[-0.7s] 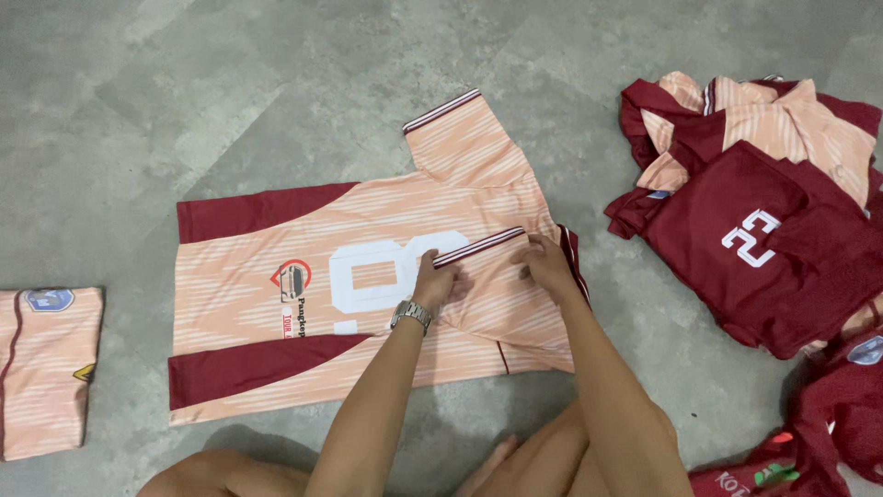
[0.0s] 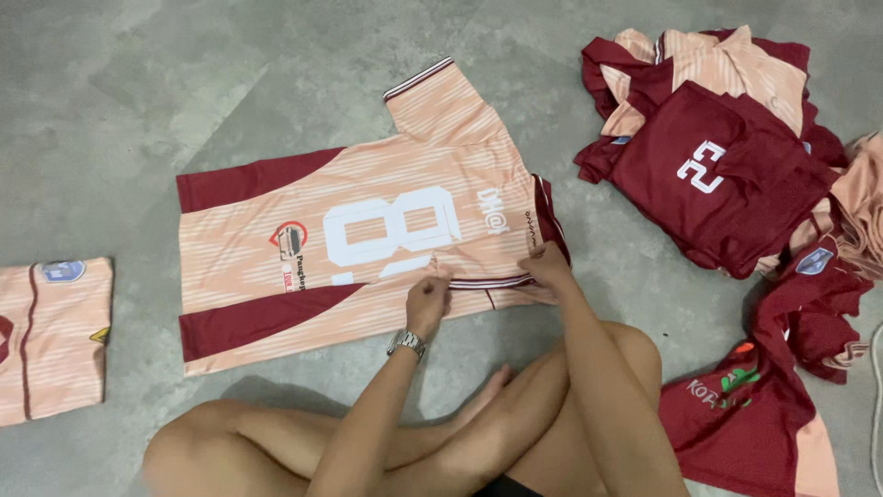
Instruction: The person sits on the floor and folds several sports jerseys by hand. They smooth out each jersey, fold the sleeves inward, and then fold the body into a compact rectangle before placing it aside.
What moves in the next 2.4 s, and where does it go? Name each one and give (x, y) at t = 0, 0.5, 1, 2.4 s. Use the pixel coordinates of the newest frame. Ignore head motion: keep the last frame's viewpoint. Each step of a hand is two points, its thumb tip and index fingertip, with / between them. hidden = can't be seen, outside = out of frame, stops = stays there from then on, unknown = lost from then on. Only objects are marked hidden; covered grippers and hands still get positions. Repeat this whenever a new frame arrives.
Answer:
left hand: (448, 282)/(451, 288) (453, 295)/(449, 289) (455, 306)/(446, 300) (220, 336)/(218, 303)
right hand: (523, 267)/(532, 257) (532, 279)/(535, 269) (544, 272)/(544, 270) (518, 256)/(518, 248)

